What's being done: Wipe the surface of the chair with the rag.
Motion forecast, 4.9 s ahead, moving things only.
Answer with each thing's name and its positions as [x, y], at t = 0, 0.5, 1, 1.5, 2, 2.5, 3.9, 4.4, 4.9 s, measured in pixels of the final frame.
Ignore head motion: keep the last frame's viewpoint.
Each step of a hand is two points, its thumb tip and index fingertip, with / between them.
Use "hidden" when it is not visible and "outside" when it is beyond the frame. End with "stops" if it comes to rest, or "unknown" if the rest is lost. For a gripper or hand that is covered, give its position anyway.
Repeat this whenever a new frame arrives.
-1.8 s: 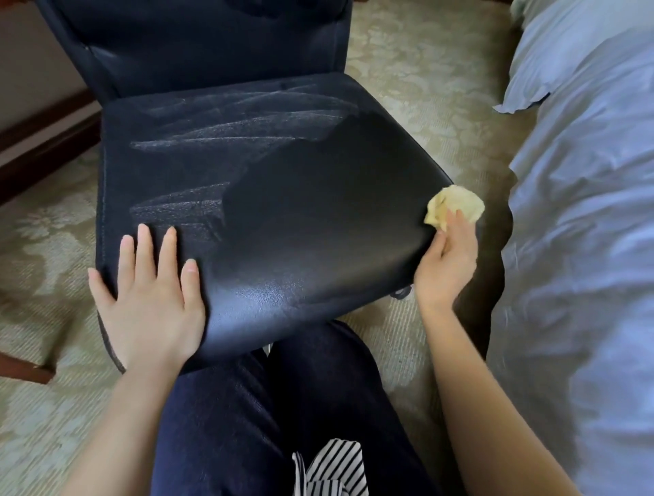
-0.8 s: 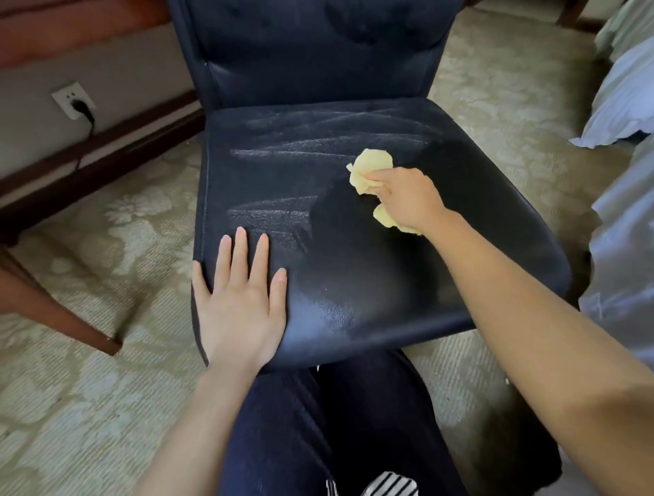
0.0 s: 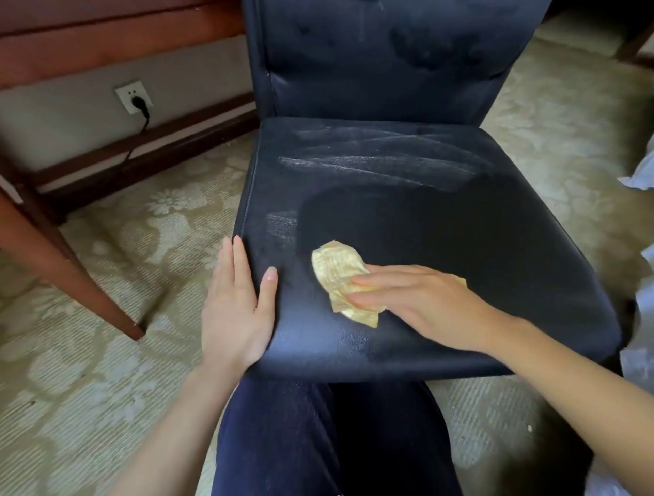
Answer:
yellow rag: [342, 278] [332, 178] [246, 235] [355, 197] [364, 175] [342, 121] [353, 198] [344, 190] [332, 207]
black leather swivel chair: [393, 194] [391, 184] [392, 180] [421, 179] [430, 172] [406, 172] [403, 166] [407, 160] [396, 164]
left hand: [270, 269]/[235, 234] [251, 269]/[229, 229] [238, 262]/[233, 222] [236, 263]/[222, 223] [237, 261]/[224, 222] [238, 255]/[221, 217] [245, 256]/[224, 223] [249, 255]/[225, 221] [243, 257]/[225, 222]
right hand: [388, 302]/[356, 296] [351, 199]/[321, 184] [263, 262]/[241, 252] [340, 136]/[336, 156] [354, 85]/[339, 99] [334, 53]/[312, 60] [379, 199]/[360, 203] [353, 164]/[320, 166] [327, 232]/[308, 206]

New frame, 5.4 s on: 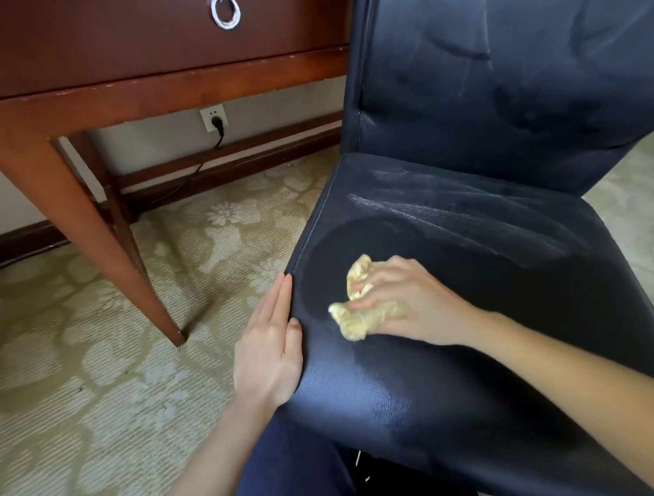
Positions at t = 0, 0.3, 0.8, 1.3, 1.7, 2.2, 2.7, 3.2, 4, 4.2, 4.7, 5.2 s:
yellow rag: [363, 302] [361, 218] [332, 302] [354, 328] [328, 222] [289, 325] [390, 416] [253, 377] [585, 495] outside [617, 344] [460, 359]
black leather swivel chair: [470, 235] [472, 228] [468, 244] [463, 250] [457, 249] [447, 259] [453, 269] [455, 264] [466, 283] [462, 284] [466, 281] [467, 275]
left hand: [293, 318]/[291, 269] [294, 317]/[292, 267] [267, 318]/[269, 278] [296, 397]/[259, 325] [288, 419]/[260, 321] [286, 414]/[269, 337] [273, 408]/[257, 317] [219, 380]/[263, 323] [404, 435]/[368, 312] [447, 440]/[400, 311] [458, 444]/[408, 307] [436, 430]/[396, 302]
right hand: [359, 330]/[349, 310] [355, 230]/[351, 225] [322, 335]/[314, 305] [362, 357]/[343, 332] [322, 219]/[319, 220] [272, 371]/[260, 345] [399, 450]/[364, 434] [255, 409]/[254, 409] outside/[540, 480] outside [606, 340]/[599, 333] [444, 387]/[437, 355]

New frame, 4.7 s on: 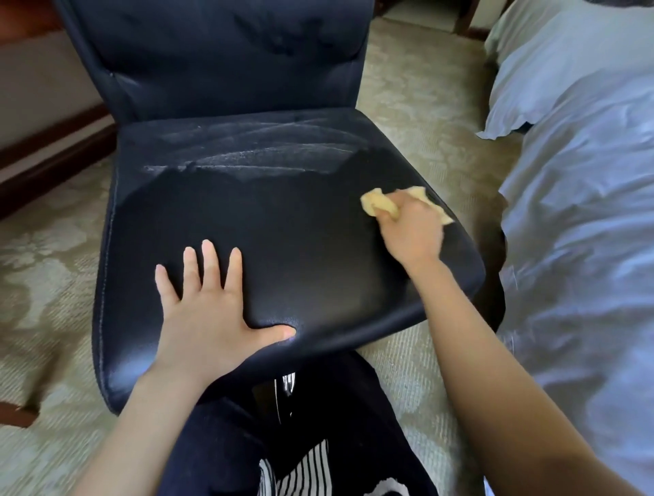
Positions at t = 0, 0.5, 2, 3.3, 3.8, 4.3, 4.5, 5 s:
yellow rag: [393, 204] [286, 263] [357, 297] [368, 286] [439, 215] [322, 362] [321, 369] [411, 241]
black leather swivel chair: [261, 194] [260, 189] [313, 180] [313, 186] [315, 195] [313, 199] [313, 202] [307, 208]
left hand: [297, 326]/[232, 241] [276, 325]/[220, 242] [333, 316]/[280, 221] [298, 323]/[263, 225] [307, 321]/[270, 224] stops
right hand: [385, 203]/[384, 202] [282, 292]/[268, 269] [354, 315]/[343, 289] [358, 302]/[361, 267] [437, 216]/[441, 211] [305, 382]/[324, 331] [318, 388]/[326, 336] [405, 241]/[421, 217]

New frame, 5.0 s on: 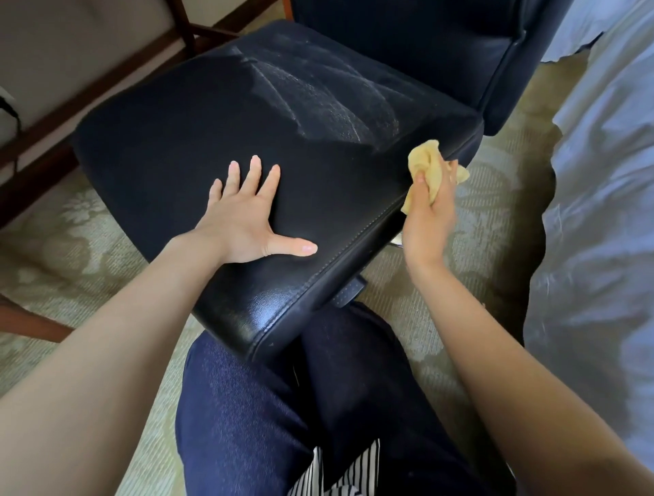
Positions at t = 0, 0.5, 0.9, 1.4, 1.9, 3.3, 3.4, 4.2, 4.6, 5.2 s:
yellow rag: [429, 172] [261, 331] [337, 279] [432, 139] [350, 170] [320, 140] [346, 139] [339, 71] [315, 121] [404, 106]
black leather swivel chair: [312, 138] [319, 143] [320, 143] [310, 129] [315, 116] [317, 99] [319, 101] [323, 97] [327, 87] [320, 98]
left hand: [313, 251]/[278, 165] [305, 250]/[273, 165] [297, 254]/[270, 168] [297, 254]/[270, 169] [299, 162]/[271, 128] [301, 170]/[266, 127] [299, 169]/[264, 125] [303, 173]/[269, 128] [305, 169]/[267, 129] [327, 160]/[277, 131]
right hand: [422, 172]/[441, 145] [248, 359]/[223, 344] [330, 291]/[303, 291] [422, 141]/[422, 128] [337, 195]/[327, 167] [315, 160]/[309, 120] [341, 157]/[337, 130] [346, 75]/[347, 66] [321, 131]/[310, 114] [408, 110]/[405, 105]

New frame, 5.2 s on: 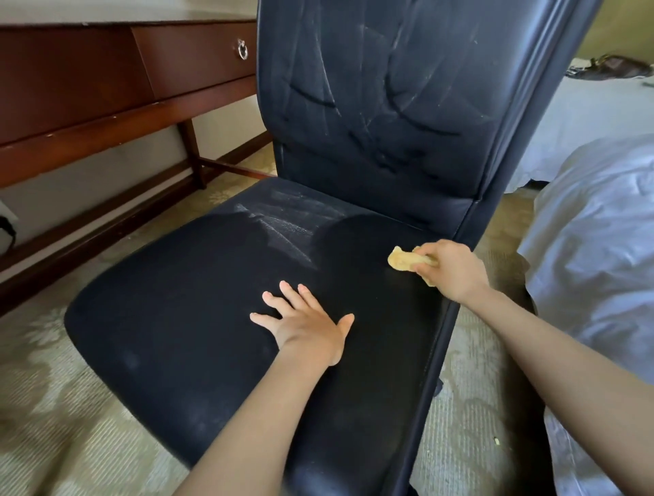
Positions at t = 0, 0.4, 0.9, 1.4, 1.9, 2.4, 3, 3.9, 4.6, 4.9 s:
yellow rag: [408, 260] [322, 232] [262, 294] [339, 302] [326, 225] [237, 243] [304, 249] [197, 261] [295, 193] [265, 195]
black leather swivel chair: [337, 256] [317, 248] [313, 242] [309, 236] [294, 232] [307, 232] [298, 220] [286, 208] [282, 211] [273, 217]
left hand: [345, 311]/[296, 281] [323, 311]/[299, 272] [227, 309]/[197, 262] [238, 319]/[203, 277] [258, 331]/[210, 294] [270, 334]/[217, 300] [219, 308]/[214, 272] [211, 300]/[217, 277] stops
right hand: [413, 264]/[409, 258] [336, 241]/[331, 227] [270, 299]/[262, 286] [343, 310]/[334, 293] [337, 226]/[334, 220] [245, 245]/[248, 240] [309, 251]/[302, 242] [206, 266]/[195, 253] [309, 193]/[305, 193] [280, 196]/[276, 190]

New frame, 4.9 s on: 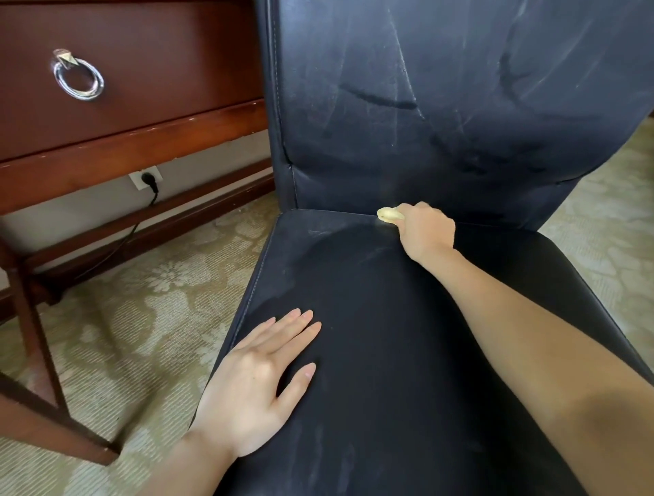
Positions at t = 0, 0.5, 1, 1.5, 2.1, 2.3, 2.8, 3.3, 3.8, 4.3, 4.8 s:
yellow rag: [389, 215] [359, 298] [392, 223] [304, 213] [289, 294] [319, 279] [299, 207] [261, 243] [256, 271] [281, 209] [269, 277]
black leather swivel chair: [409, 266] [428, 259] [415, 262] [411, 252] [425, 256] [426, 255] [403, 244] [407, 250] [408, 242] [395, 244] [411, 254]
left hand: [312, 361]/[322, 322] [309, 364]/[320, 322] [311, 365]/[321, 325] [306, 363]/[318, 326] [306, 367]/[318, 324] [308, 365]/[321, 325] [304, 362]/[318, 326] [299, 358]/[314, 324] [302, 362]/[317, 322] [297, 354]/[314, 322] [293, 357]/[299, 344]
right hand: [407, 220]/[403, 210] [377, 312]/[356, 297] [412, 225]/[407, 220] [325, 218]/[317, 209] [308, 298]/[289, 287] [338, 283]/[320, 273] [326, 212]/[316, 207] [285, 242]/[259, 234] [271, 264]/[248, 265] [305, 211]/[301, 199] [287, 284]/[261, 273]

